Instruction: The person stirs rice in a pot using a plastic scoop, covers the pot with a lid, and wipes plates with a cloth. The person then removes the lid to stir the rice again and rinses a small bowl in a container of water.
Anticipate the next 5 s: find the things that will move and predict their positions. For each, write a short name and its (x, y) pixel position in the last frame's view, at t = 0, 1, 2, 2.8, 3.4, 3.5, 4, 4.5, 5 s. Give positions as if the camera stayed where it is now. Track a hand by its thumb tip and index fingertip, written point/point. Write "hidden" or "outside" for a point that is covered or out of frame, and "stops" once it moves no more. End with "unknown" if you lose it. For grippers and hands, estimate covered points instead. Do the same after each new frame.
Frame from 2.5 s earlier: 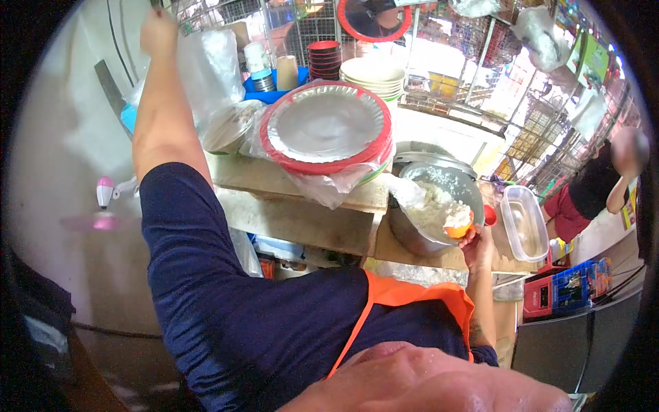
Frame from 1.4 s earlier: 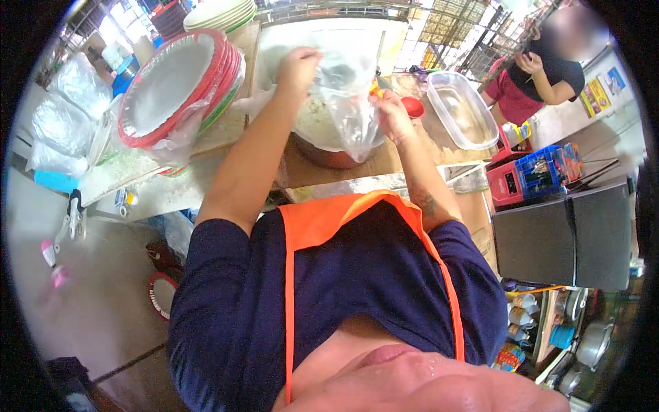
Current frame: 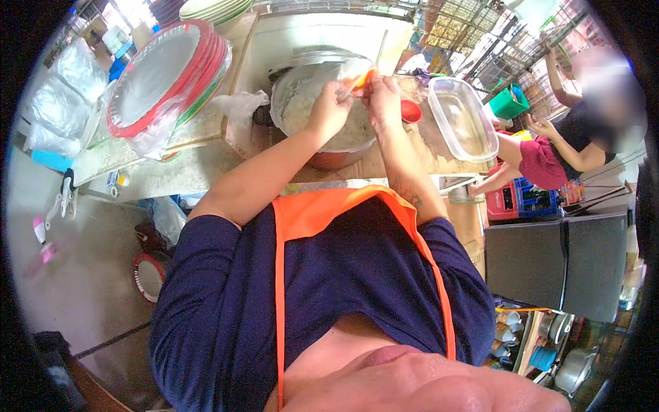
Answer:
orange plastic scoop: (357, 82) (340, 86) (426, 1) (356, 130) (356, 132) (347, 137) (309, 107) (355, 120) (316, 124)
clear plastic bag: (350, 74) (324, 108) (340, 87) hidden hidden hidden hidden hidden hidden
left hand: (351, 92)/(345, 83) (314, 81)/(319, 80) (377, 32)/(376, 35) (297, 148)/(288, 141) stops
right hand: (372, 75)/(365, 80) (354, 109)/(350, 108) outside/(468, 1) (341, 125)/(352, 123) (349, 135)/(354, 132) (337, 134)/(346, 135) (306, 102)/(310, 107) (350, 125)/(354, 124) (315, 119)/(321, 119)

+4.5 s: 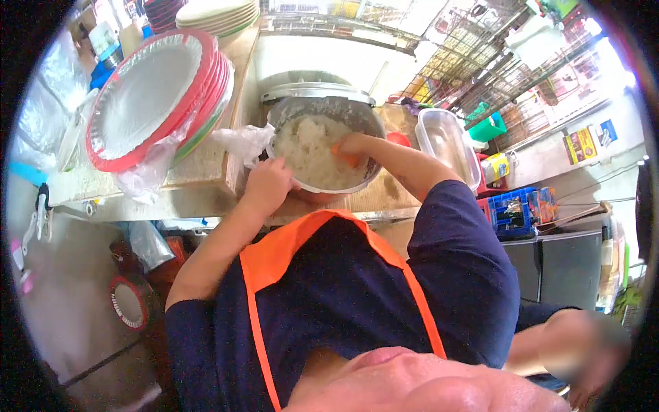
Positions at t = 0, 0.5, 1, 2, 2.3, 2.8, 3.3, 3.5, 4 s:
orange plastic scoop: (347, 153) (312, 159) (346, 166) (291, 125) (311, 124) (330, 129) (338, 170) (320, 154) (317, 169)
left hand: (294, 187)/(286, 181) (296, 186)/(285, 181) (301, 189)/(288, 177) (297, 186)/(289, 174) (297, 185)/(287, 177) (301, 188)/(289, 173) (308, 191)/(282, 173) stops
right hand: (342, 158)/(345, 157) (311, 154)/(317, 154) (343, 171)/(345, 167) (311, 147)/(310, 144) (319, 142)/(325, 141) (333, 145)/(340, 142) (349, 172)/(347, 174) (331, 164)/(331, 163) (314, 164)/(317, 165)

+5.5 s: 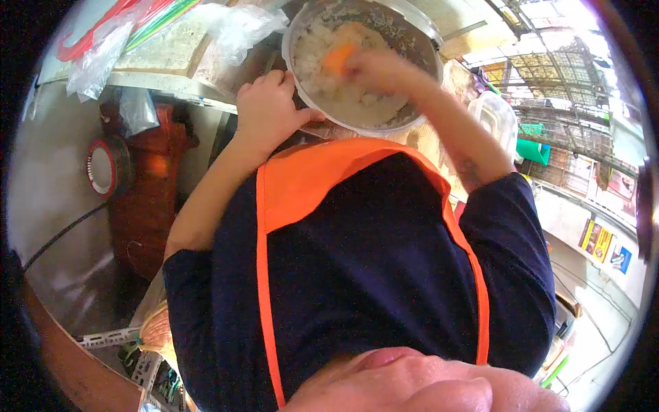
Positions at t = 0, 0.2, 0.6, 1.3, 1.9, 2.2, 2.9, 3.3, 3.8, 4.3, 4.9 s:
orange plastic scoop: (339, 59) (327, 77) (323, 84) (347, 85) stops
small red bowl: (447, 106) (447, 106) (447, 106) (447, 106) (450, 112) (447, 113) (502, 190) (497, 173) (465, 81) (460, 65) (460, 65)
clear plastic container: (494, 124) (494, 124) (494, 124) (494, 124) (494, 124) (494, 124) (490, 150) (477, 141) (474, 135) stops
left hand: (316, 116)/(291, 78) (316, 116)/(290, 79) (319, 116)/(294, 78) (298, 115)/(300, 87) (358, 135)/(351, 127) (452, 160)/(452, 151) (467, 159)/(468, 158) (456, 149)/(462, 148) (415, 182)/(417, 162) (316, 213)/(309, 190) (326, 199)/(326, 177)
right hand: (348, 73)/(350, 69) (333, 85)/(330, 84) (326, 90)/(320, 90) (378, 85)/(376, 80) (432, 136)/(439, 129) (445, 136)/(445, 133) (496, 208)/(500, 204) (496, 193)/(501, 190) (471, 101)/(469, 99) (433, 69)/(431, 63) (415, 63)/(413, 62)

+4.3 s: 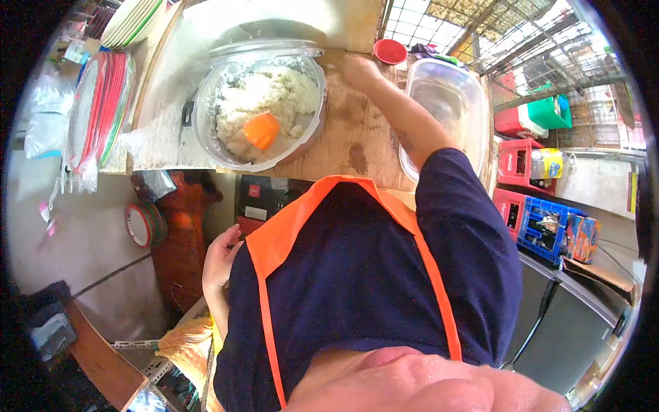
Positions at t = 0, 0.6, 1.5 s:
left hand: (242, 244)/(237, 226) (239, 231)/(238, 213) (332, 221)/(339, 223)
right hand: (349, 72)/(348, 67) (333, 75)/(334, 75) (382, 273)/(385, 271)

